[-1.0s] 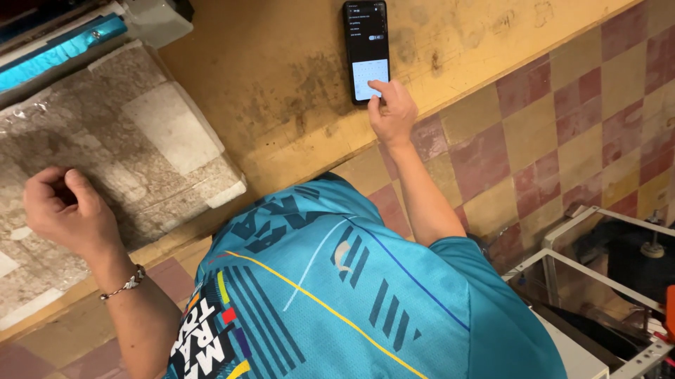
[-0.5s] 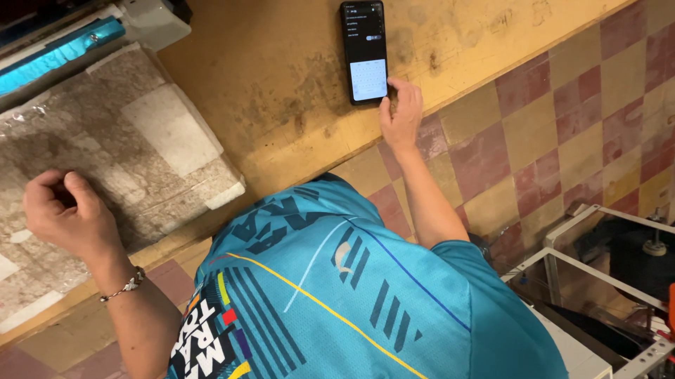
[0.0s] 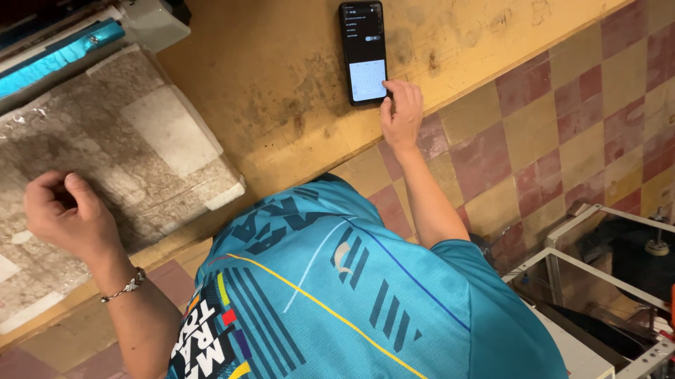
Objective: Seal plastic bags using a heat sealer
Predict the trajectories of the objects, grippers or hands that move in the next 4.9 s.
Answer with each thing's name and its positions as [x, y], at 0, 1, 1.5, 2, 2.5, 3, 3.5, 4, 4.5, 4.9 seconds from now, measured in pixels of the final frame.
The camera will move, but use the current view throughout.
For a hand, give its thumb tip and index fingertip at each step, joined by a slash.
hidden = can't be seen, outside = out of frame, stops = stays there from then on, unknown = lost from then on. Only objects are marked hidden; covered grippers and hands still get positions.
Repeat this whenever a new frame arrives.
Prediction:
right hand: [390, 98]/[384, 84] [389, 95]/[384, 82] [387, 72]/[385, 54] [367, 49]/[364, 26] [363, 41]/[357, 22] [369, 35]/[367, 10] [374, 34]/[370, 13] [392, 75]/[384, 61] [382, 102]/[372, 92] [374, 90]/[362, 76]

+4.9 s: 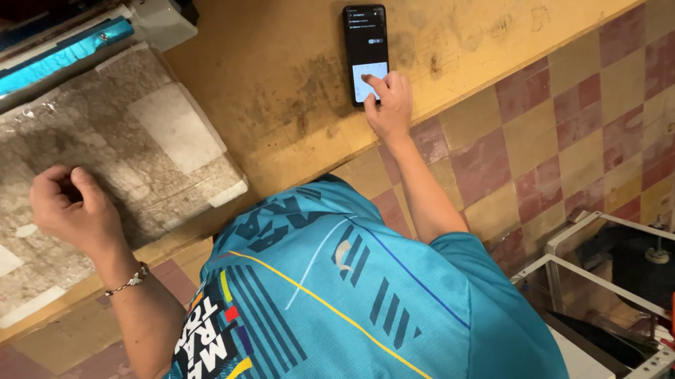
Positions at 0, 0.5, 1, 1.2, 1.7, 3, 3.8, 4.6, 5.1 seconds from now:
right hand: [376, 94]/[364, 79] [395, 97]/[383, 87] [388, 102]/[378, 95] [381, 96]/[370, 84] [382, 95]/[372, 84] [397, 92]/[398, 73] [382, 84]/[377, 67] [394, 95]/[395, 79] [393, 108]/[388, 90]

